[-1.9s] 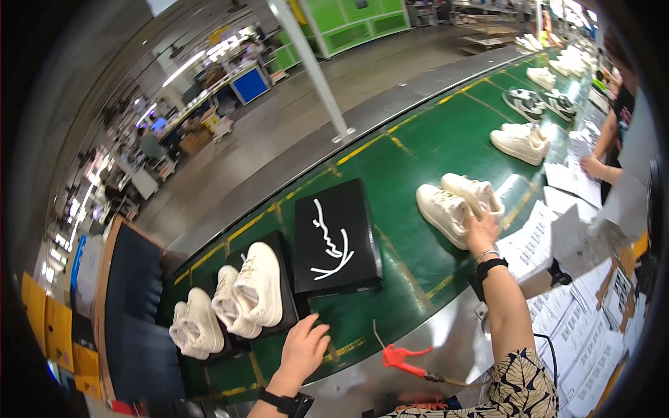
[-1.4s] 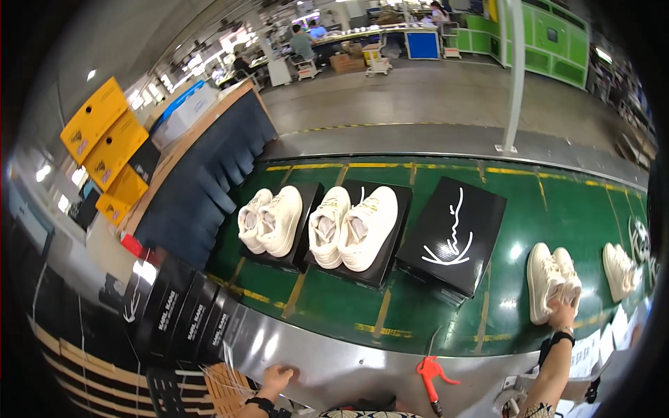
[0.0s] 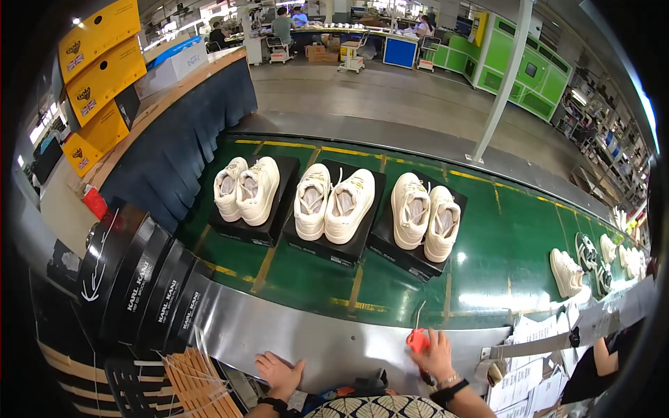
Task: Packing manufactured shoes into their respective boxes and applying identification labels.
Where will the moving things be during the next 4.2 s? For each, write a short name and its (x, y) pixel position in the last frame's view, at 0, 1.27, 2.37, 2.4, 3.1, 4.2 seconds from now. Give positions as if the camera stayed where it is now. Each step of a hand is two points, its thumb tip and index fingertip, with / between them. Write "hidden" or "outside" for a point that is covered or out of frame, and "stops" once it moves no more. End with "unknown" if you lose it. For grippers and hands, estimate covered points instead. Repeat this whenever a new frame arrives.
red air blow gun: (419, 342) (477, 303) (458, 348) (458, 348) (448, 343) (448, 343)
left hand: (304, 365)/(264, 353) (296, 371)/(278, 355) (302, 350)/(303, 344) (301, 351)/(303, 345) (319, 328)/(318, 320) (315, 358)/(317, 352)
right hand: (414, 355)/(432, 331) (463, 310)/(474, 296) (456, 354)/(458, 343) (456, 357)/(458, 344) outside outside

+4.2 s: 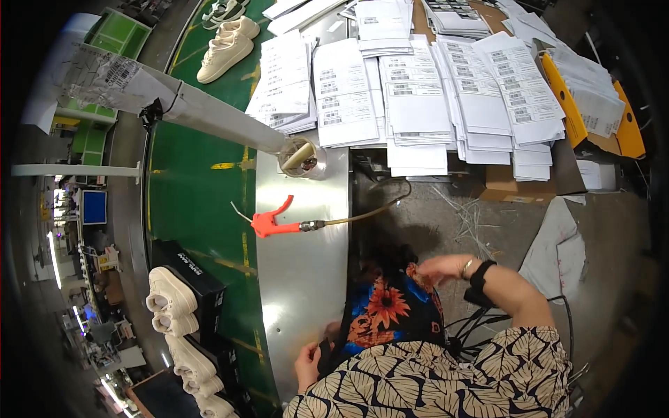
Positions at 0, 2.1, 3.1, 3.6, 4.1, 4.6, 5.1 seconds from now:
pair of cream sneakers: (227, 49) (227, 49) (227, 49) (227, 49) (223, 82) (216, 89) (180, 174)
black Karl Kani shoebox: hidden (152, 398) (161, 281) (140, 278) (144, 274) (139, 269) (132, 285)
left hand: (318, 349)/(315, 344) outside (157, 304)/(147, 296) (150, 304)/(138, 296) (148, 315)/(140, 307) (148, 311)/(137, 306) (155, 307)/(139, 300)
right hand: (418, 270)/(418, 276) (288, 280)/(292, 274) (184, 237)/(190, 246) (206, 125)/(210, 122) (248, 59)/(249, 46) (247, 69)/(250, 55) (218, 151)/(225, 140)

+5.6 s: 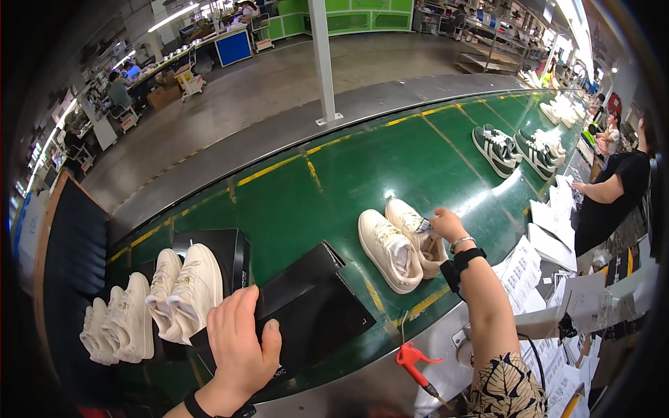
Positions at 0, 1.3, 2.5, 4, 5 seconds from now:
red air blow gun: (411, 359) (411, 359) (411, 359) (436, 329) (460, 295)
black Karl Kani shoebox: (293, 317) (287, 315) (294, 294) (306, 320) (293, 267)
small black and white label: (424, 225) (343, 329) (357, 329) (383, 384) hidden
left hand: (270, 327)/(254, 291) (336, 343)/(328, 338) (336, 333)/(321, 340) (355, 374)/(334, 359) (324, 343)/(313, 328)
right hand: (433, 218)/(435, 212) (367, 334)/(362, 307) (371, 314)/(372, 289) (432, 350)/(445, 326) (455, 311)/(468, 294)

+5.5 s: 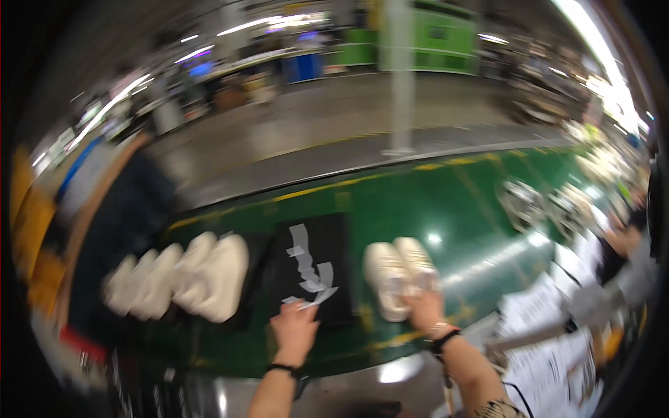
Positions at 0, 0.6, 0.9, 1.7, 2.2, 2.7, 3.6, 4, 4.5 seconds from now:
pair of cream sneakers: (400, 275) (369, 269) (313, 266) (305, 260) stops
red air blow gun: (444, 347) (412, 360) stops
yellow and grey Gola shoebox: hidden hidden hidden hidden hidden hidden (157, 241) (286, 281) (345, 265)
left hand: (317, 325)/(314, 309) (255, 391)/(242, 379) (206, 383)/(187, 373) unknown
right hand: (412, 307)/(404, 299) (375, 283)/(367, 266) (325, 296)/(315, 290) (328, 403)/(327, 381) (312, 403)/(313, 381) (313, 400)/(316, 377) (300, 392)/(303, 379) (331, 387)/(334, 376) (376, 367)/(377, 359)

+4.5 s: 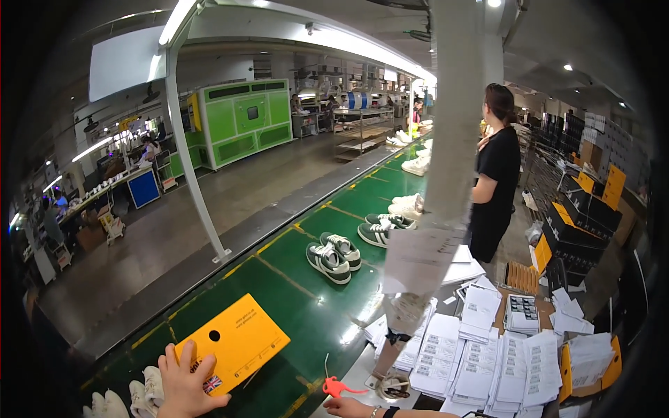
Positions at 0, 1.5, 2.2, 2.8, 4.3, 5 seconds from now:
yellow and grey Gola shoebox: (230, 347) (205, 303) (193, 328) (203, 364) (197, 358) (198, 358)
white barcode label: hidden (323, 252) (240, 248) (226, 339) (229, 350) (226, 350)
left hand: (225, 398)/(208, 367) (181, 346)/(173, 330) (207, 354)/(191, 340) (222, 359)/(214, 369) (217, 370)/(208, 378) (192, 354)/(179, 342)
right hand: (328, 411)/(324, 405) (325, 246)/(327, 253) (258, 255)/(253, 243) (244, 356)/(237, 313) (241, 332)/(239, 321) (237, 389)/(214, 366)

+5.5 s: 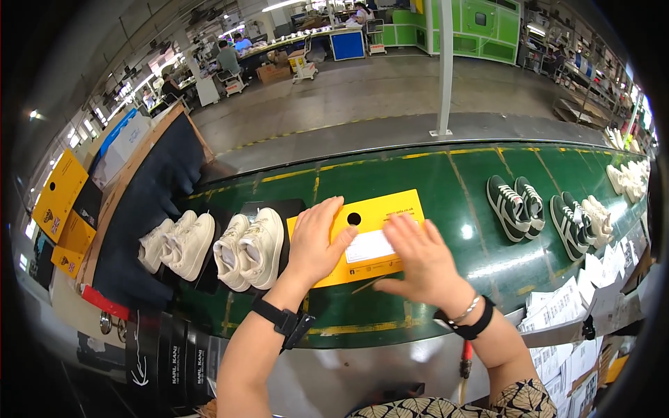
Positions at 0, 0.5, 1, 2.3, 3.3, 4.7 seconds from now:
red air blow gun: (466, 353) (466, 353) (466, 353) (466, 353) (421, 347) (413, 267)
yellow and grey Gola shoebox: (358, 238) (385, 270) (397, 234) (386, 253) stops
pair of green and white sneakers: (515, 207) (515, 207) (516, 205) (371, 233) (366, 241) (384, 239)
left hand: (349, 229)/(337, 200) (363, 345)/(361, 326) (383, 313)/(384, 285) (366, 345)/(363, 326) (347, 259)/(338, 249) (383, 261)/(366, 259)
right hand: (380, 284)/(389, 227) (487, 260)/(491, 254) (526, 232)/(524, 223) (389, 264)/(382, 254) (422, 365)/(422, 340) (418, 286)/(423, 270)

